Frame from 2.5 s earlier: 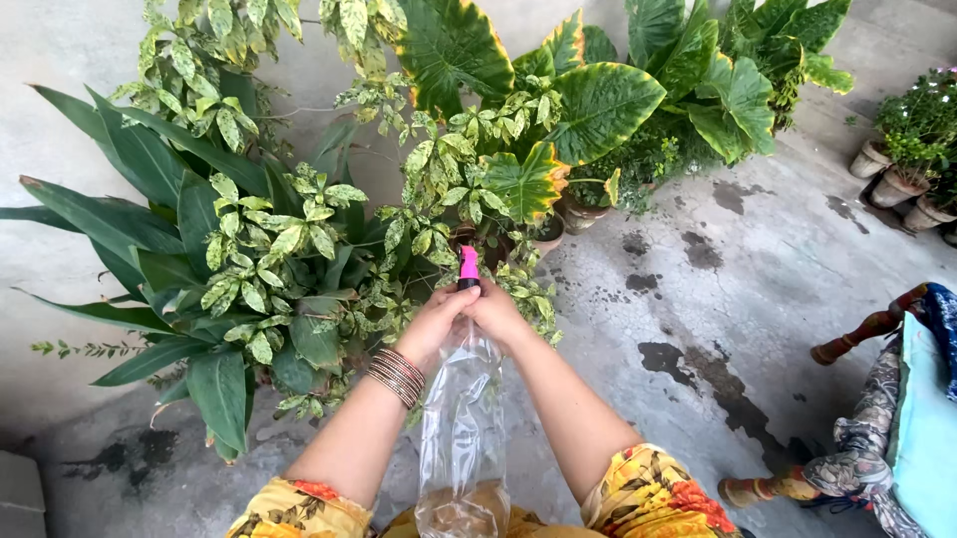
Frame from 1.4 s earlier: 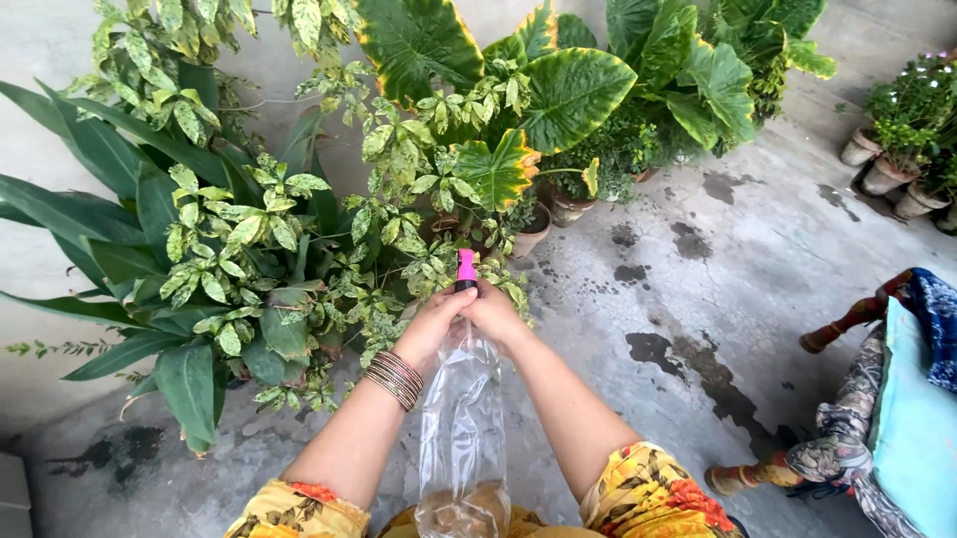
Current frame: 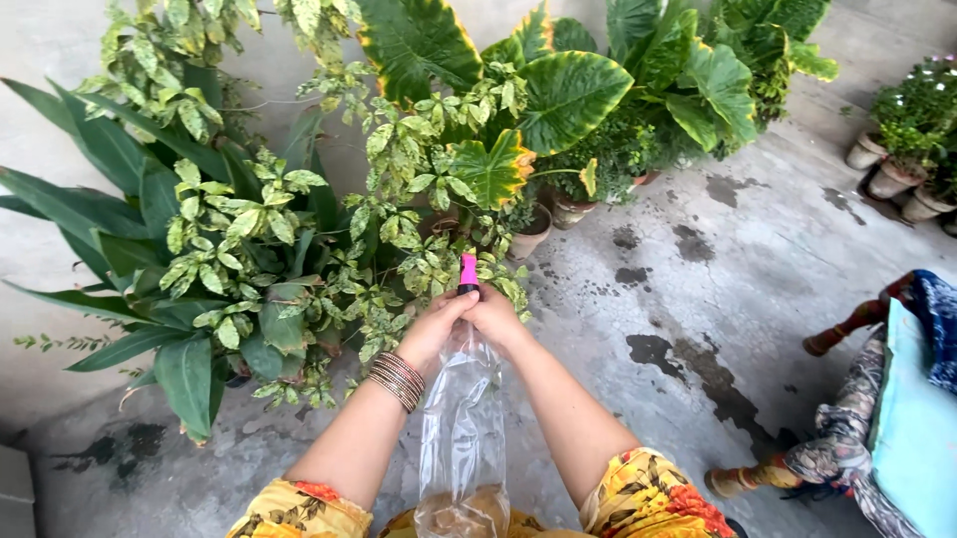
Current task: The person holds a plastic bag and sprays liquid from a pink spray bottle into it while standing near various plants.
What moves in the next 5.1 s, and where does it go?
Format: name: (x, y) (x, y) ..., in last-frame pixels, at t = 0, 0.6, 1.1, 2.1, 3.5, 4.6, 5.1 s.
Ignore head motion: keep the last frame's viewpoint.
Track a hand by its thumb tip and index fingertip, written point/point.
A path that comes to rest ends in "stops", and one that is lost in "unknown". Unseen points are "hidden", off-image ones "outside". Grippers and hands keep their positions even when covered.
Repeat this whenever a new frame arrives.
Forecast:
clear plastic spray bottle with pink nozzle: (464, 408) (484, 420) (484, 423) (485, 421) (430, 443) (429, 476) (414, 471)
left hand: (471, 294)/(482, 296) (506, 309)/(517, 318) (506, 312)/(517, 321) (509, 311)/(520, 320) (456, 329)/(468, 339) (465, 364)/(480, 372) (448, 358)/(462, 366)
right hand: (454, 305)/(456, 294) (486, 319)/(483, 310) (486, 318)/(489, 311) (490, 321)/(495, 309) (441, 335)/(450, 324) (452, 367)/(460, 355) (437, 362)/(454, 346)

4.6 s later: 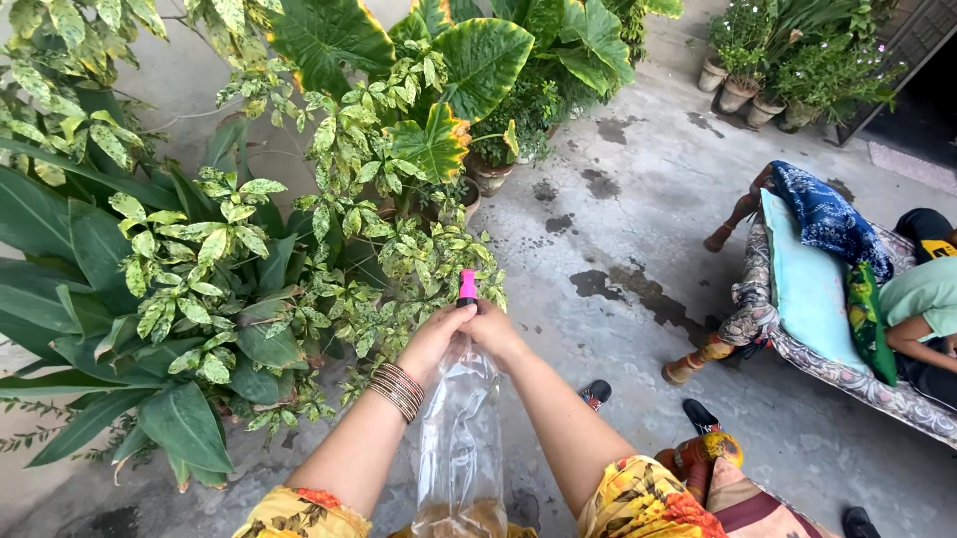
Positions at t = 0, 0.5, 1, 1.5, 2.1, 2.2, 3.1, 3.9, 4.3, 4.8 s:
clear plastic spray bottle with pink nozzle: (462, 417) (447, 418) (428, 413) (418, 404) (413, 405) (412, 405) (401, 413) (376, 429) (363, 425) (358, 420)
left hand: (470, 307)/(482, 313) (453, 306)/(465, 312) (427, 302)/(439, 307) (416, 293)/(429, 297) (411, 294)/(425, 301) (410, 293)/(425, 303) (399, 296)/(413, 303) (368, 305)/(385, 308) (347, 297)/(368, 302) (329, 282)/(353, 291)
right hand: (452, 320)/(454, 310) (438, 319)/(446, 303) (412, 315)/(416, 303) (404, 308)/(406, 295) (400, 306)/(405, 292) (399, 306)/(406, 289) (388, 308)/(392, 295) (362, 313)/(369, 300) (346, 305)/(355, 292) (330, 292)/(344, 284)

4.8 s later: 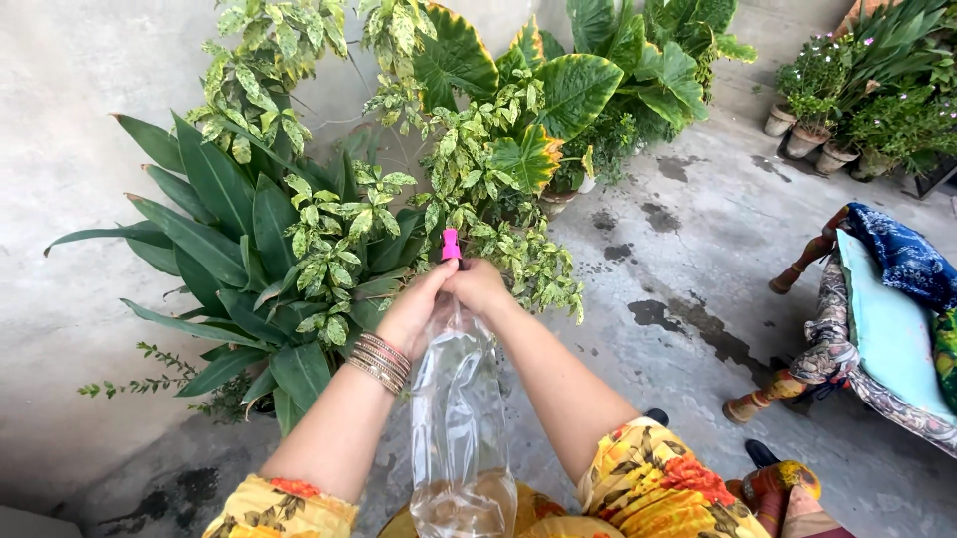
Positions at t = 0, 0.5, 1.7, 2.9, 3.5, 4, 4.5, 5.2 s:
clear plastic spray bottle with pink nozzle: (459, 392) (451, 390) (440, 387) (441, 394) (423, 381) (432, 368) (453, 350) (457, 334)
left hand: (452, 263)/(467, 274) (447, 264)/(459, 270) (437, 260)/(449, 260) (434, 277)/(443, 278) (411, 268)/(422, 267) (420, 258)/(428, 258) (448, 243)/(456, 245) (451, 229)/(453, 232)
right hand: (438, 279)/(446, 275) (432, 278)/(436, 268) (426, 275)/(427, 262) (423, 291)/(426, 279) (405, 285)/(410, 269) (411, 277)/(412, 267) (434, 260)/(436, 252) (437, 248)/(434, 242)

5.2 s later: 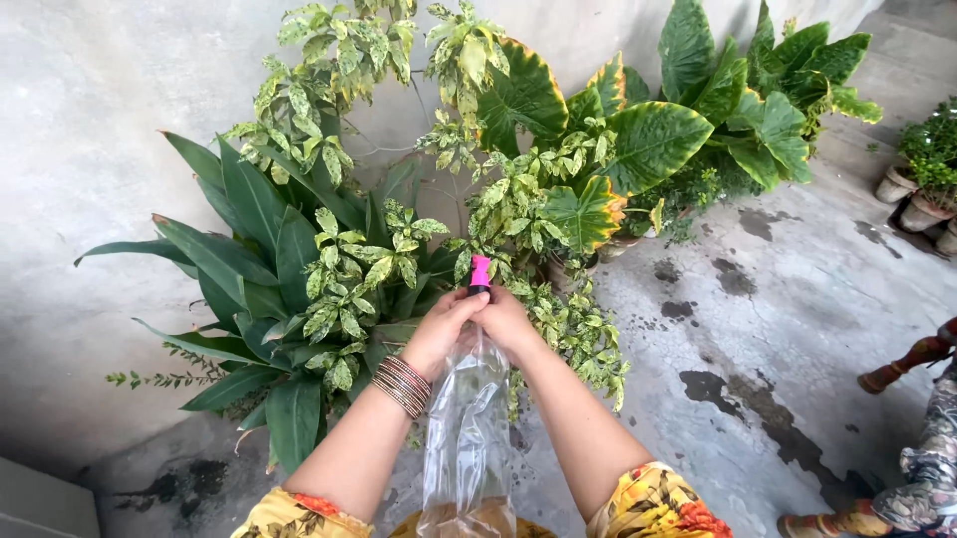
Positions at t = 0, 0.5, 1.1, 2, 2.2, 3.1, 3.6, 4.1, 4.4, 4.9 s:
clear plastic spray bottle with pink nozzle: (470, 411) (467, 401) (460, 403) (414, 416) (407, 418) (375, 440) (341, 449) (330, 456) (326, 460) (322, 464)
left hand: (481, 295)/(485, 292) (478, 288)/(474, 280) (466, 288)/(472, 286) (434, 297)/(449, 294) (430, 300)/(442, 296) (399, 319)/(418, 315) (365, 323)/(385, 323) (348, 328)/(372, 327) (342, 332)/(373, 331) (341, 337)/(367, 336)
right hand: (465, 307)/(464, 297) (459, 299)/(456, 289) (447, 300)/(444, 292) (424, 304)/(432, 292) (420, 309)/(429, 294) (395, 323)/(404, 310) (361, 326)/(381, 312) (356, 330)/(367, 319) (351, 336)/(360, 322) (347, 338)/(368, 321)

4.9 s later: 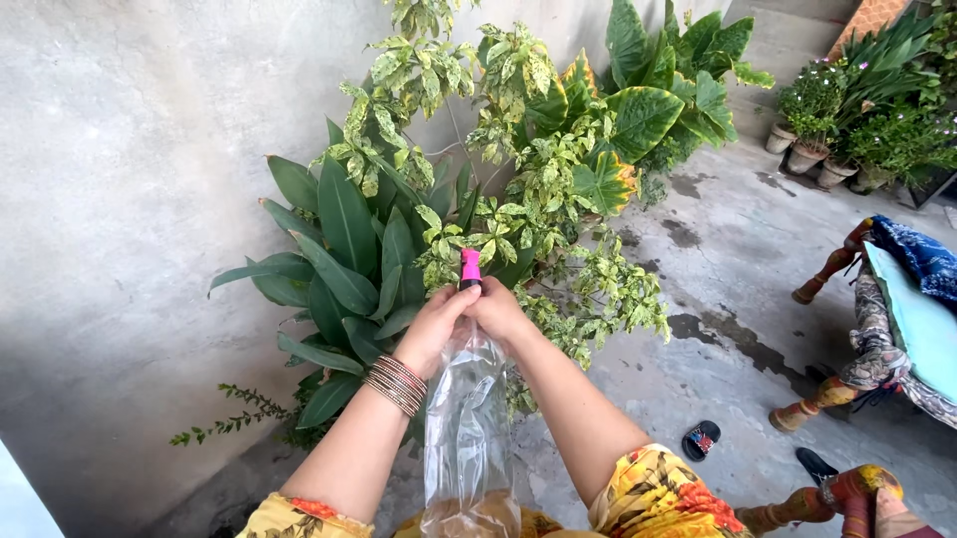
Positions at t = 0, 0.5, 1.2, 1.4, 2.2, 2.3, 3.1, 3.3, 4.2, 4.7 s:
clear plastic spray bottle with pink nozzle: (470, 405) (499, 410) (537, 400) (538, 397) (539, 385) (540, 383) (542, 378) (539, 380) (526, 387) (515, 387)
left hand: (473, 288)/(480, 291) (506, 294)/(514, 299) (548, 289)/(552, 294) (547, 288)/(550, 292) (547, 276)/(552, 281) (548, 274)/(550, 279) (547, 270)/(548, 275) (542, 272)/(543, 275) (528, 277)/(533, 282) (514, 278)/(518, 283)
right hand: (456, 301)/(461, 287) (486, 304)/(484, 298) (527, 302)/(526, 291) (525, 301)/(523, 293) (525, 291)/(526, 280) (525, 289)/(525, 282) (524, 286)/(521, 279) (518, 288)/(519, 277) (504, 294)/(505, 281) (492, 294)/(489, 288)

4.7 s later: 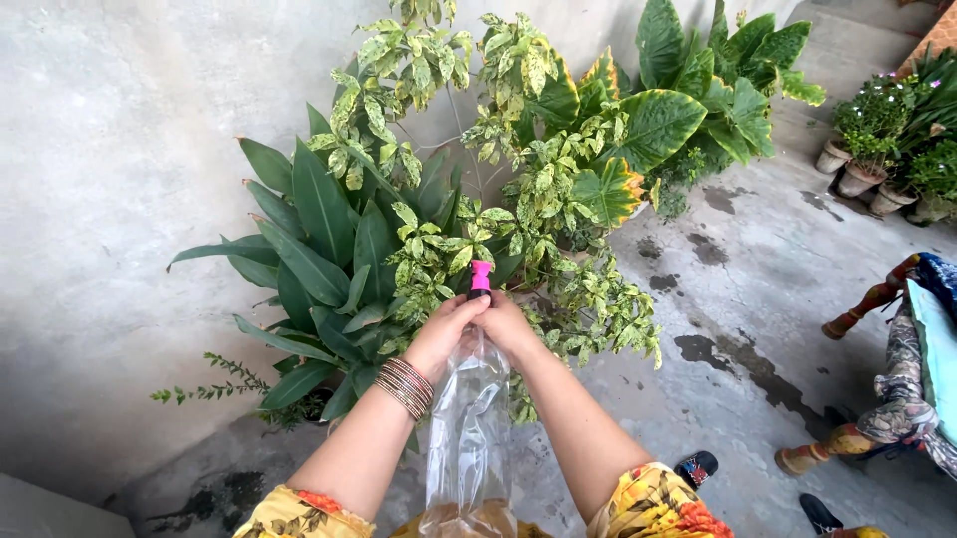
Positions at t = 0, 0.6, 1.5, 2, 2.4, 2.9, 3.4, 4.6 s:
clear plastic spray bottle with pink nozzle: (471, 412) (447, 418) (443, 442) (421, 437) (407, 439) (389, 445) (375, 454) (370, 442)
left hand: (482, 298)/(491, 301) (464, 303)/(476, 308) (466, 323)/(479, 329) (442, 318)/(457, 320) (425, 320)/(441, 321) (398, 324)/(416, 327) (383, 331)/(401, 333) (379, 321)/(401, 325)
right hand: (464, 309)/(464, 301) (451, 312)/(458, 300) (456, 332)/(464, 318) (430, 325)/(433, 315) (418, 327)/(423, 314) (397, 333)/(404, 315) (384, 339)/(391, 325) (381, 326)/(397, 311)

